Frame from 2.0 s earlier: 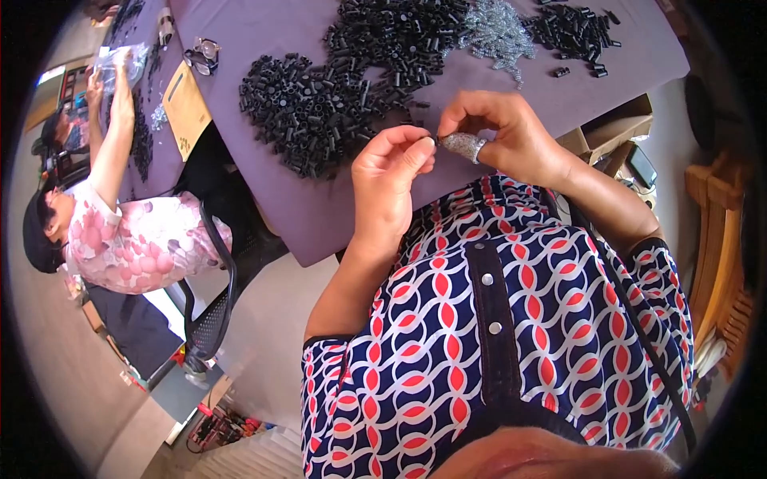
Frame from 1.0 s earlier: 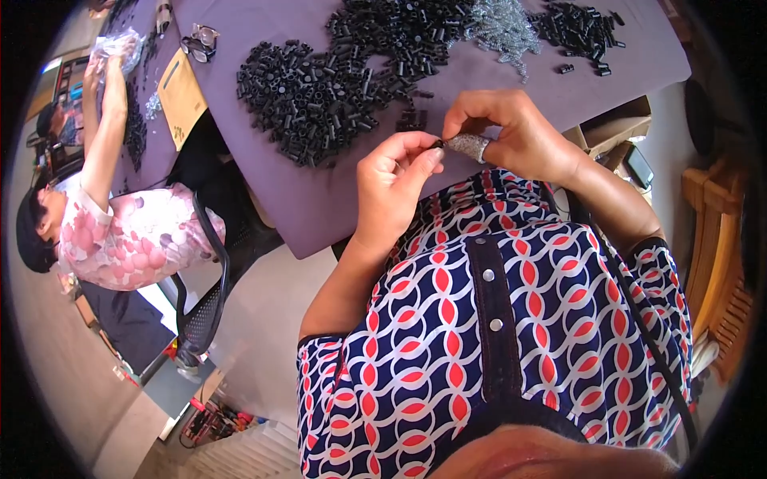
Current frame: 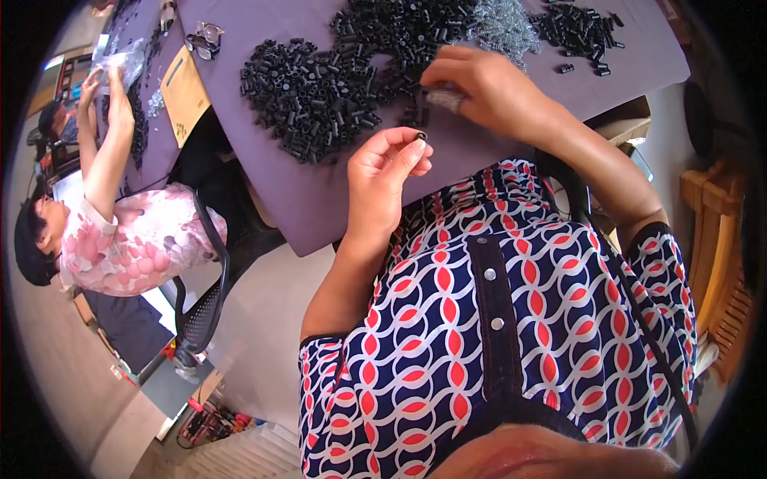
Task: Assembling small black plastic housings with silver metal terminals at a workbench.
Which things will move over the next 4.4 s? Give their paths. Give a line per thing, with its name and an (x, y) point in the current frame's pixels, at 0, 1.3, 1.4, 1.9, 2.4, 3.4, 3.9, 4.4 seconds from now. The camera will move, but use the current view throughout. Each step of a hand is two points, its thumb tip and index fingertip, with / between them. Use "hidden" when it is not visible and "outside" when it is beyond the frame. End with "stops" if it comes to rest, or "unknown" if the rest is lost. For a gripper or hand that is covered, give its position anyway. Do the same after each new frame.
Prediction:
small black cylindrical plastic housing: (422, 137) (434, 140) (436, 142) (431, 134) (449, 135) (489, 102) hidden hidden
small black plastic insert: (424, 91) (438, 136) (439, 138) (436, 130) hidden hidden hidden hidden
left hand: (415, 144)/(421, 135) (429, 146)/(431, 138) (432, 146)/(434, 139) (427, 141)/(430, 134) (444, 140)/(443, 131) (432, 136)/(428, 128) (403, 131)/(397, 117) (404, 140)/(402, 125)
right hand: (455, 100)/(431, 85) (465, 135)/(442, 125) (470, 137)/(445, 128) (470, 144)/(433, 110) (460, 147)/(452, 123) (484, 112)/(482, 85) (510, 62)/(516, 39) (505, 65)/(510, 51)

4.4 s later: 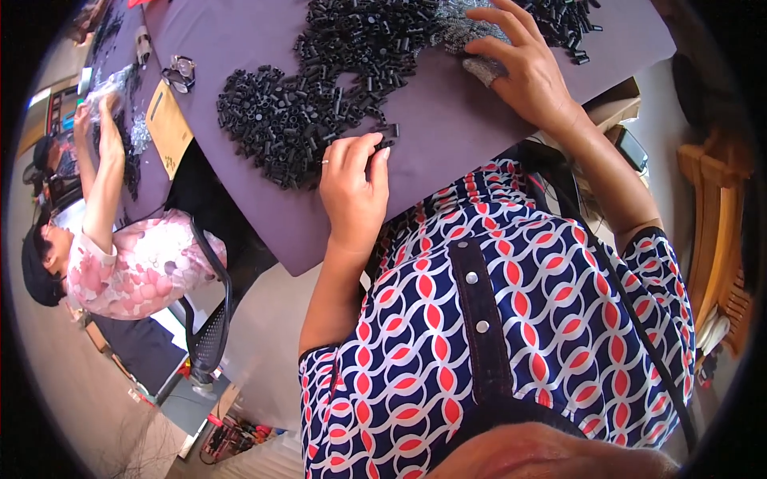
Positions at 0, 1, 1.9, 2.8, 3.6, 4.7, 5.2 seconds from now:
small black cylindrical plastic housing: hidden hidden hidden hidden (353, 143) (387, 156) (393, 152)
left hand: (382, 153)/(378, 139) (381, 137)/(378, 124) (384, 144)/(379, 133) (343, 105)/(335, 100) (350, 151)/(344, 141) (383, 162)/(384, 150) (390, 160)/(395, 149)
right hand: (476, 66)/(480, 52) (516, 48)/(509, 33) (424, 127)/(401, 111) (424, 124)/(403, 111) (439, 111)/(413, 93) (523, 84)/(501, 57) (502, 102)/(472, 79)

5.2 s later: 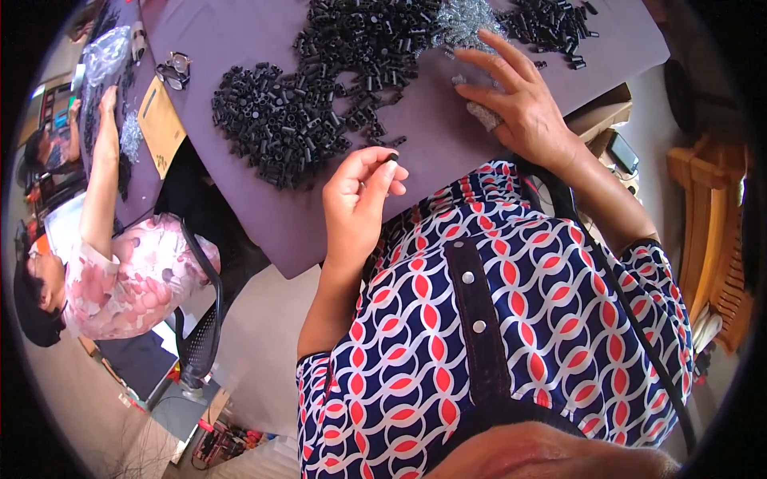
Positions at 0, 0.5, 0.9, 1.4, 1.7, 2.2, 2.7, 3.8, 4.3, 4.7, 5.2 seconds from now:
small black cylindrical plastic housing: (392, 157) (394, 156) (397, 157) (395, 154) (393, 154) (393, 153) (403, 152) (411, 153) (407, 148) (417, 160) (366, 163)
tiny silver metal spring: hidden hidden hidden hidden hidden (453, 99) (407, 148) (414, 150) hidden hidden hidden
left hand: (389, 164)/(393, 154) (391, 164)/(395, 153) (392, 164)/(398, 153) (393, 162)/(396, 150) (387, 163)/(393, 151) (393, 163)/(396, 150) (410, 162)/(406, 145) (402, 154)/(407, 145) (392, 144)/(407, 147) (407, 159)/(418, 162) (356, 166)/(370, 162)
right hand: (499, 106)/(470, 83) (495, 95)/(471, 75) (468, 92)/(470, 79) (468, 100)/(445, 74) (483, 99)/(460, 75) (484, 107)/(464, 92) (429, 155)/(419, 142) (436, 152)/(421, 138) (437, 156)/(417, 136) (445, 168)/(424, 147) (423, 137)/(404, 117)

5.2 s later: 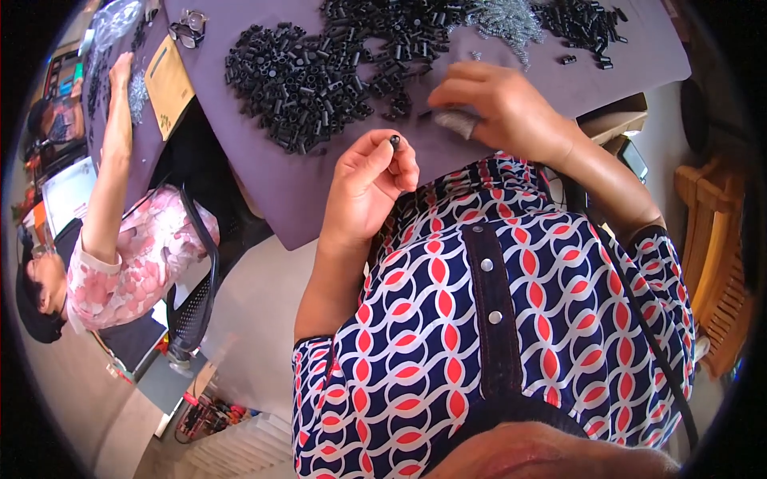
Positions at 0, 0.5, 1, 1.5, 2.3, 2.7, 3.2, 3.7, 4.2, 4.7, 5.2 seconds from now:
small black cylindrical plastic housing: (394, 141) (405, 141) (429, 134) (433, 129) (429, 126) (438, 129) (440, 122) (448, 125) (456, 128) (464, 132) (477, 136)
small black plastic insert: (425, 115) (431, 118) (436, 121) (438, 124) (433, 124) (441, 128) (446, 118) hidden hidden hidden hidden
left hand: (383, 143)/(399, 141) (392, 143)/(405, 140) (419, 137)/(427, 133) unknown
right hand: (455, 121)/(439, 98) (451, 127)/(431, 111) (452, 124)/(437, 123) (456, 129)/(436, 125) (449, 131)/(442, 119) (461, 126)/(449, 118) (478, 127)/(443, 81) (446, 144)/(442, 109) (455, 156)/(443, 122) (454, 153)/(434, 99) (470, 153)/(456, 108)

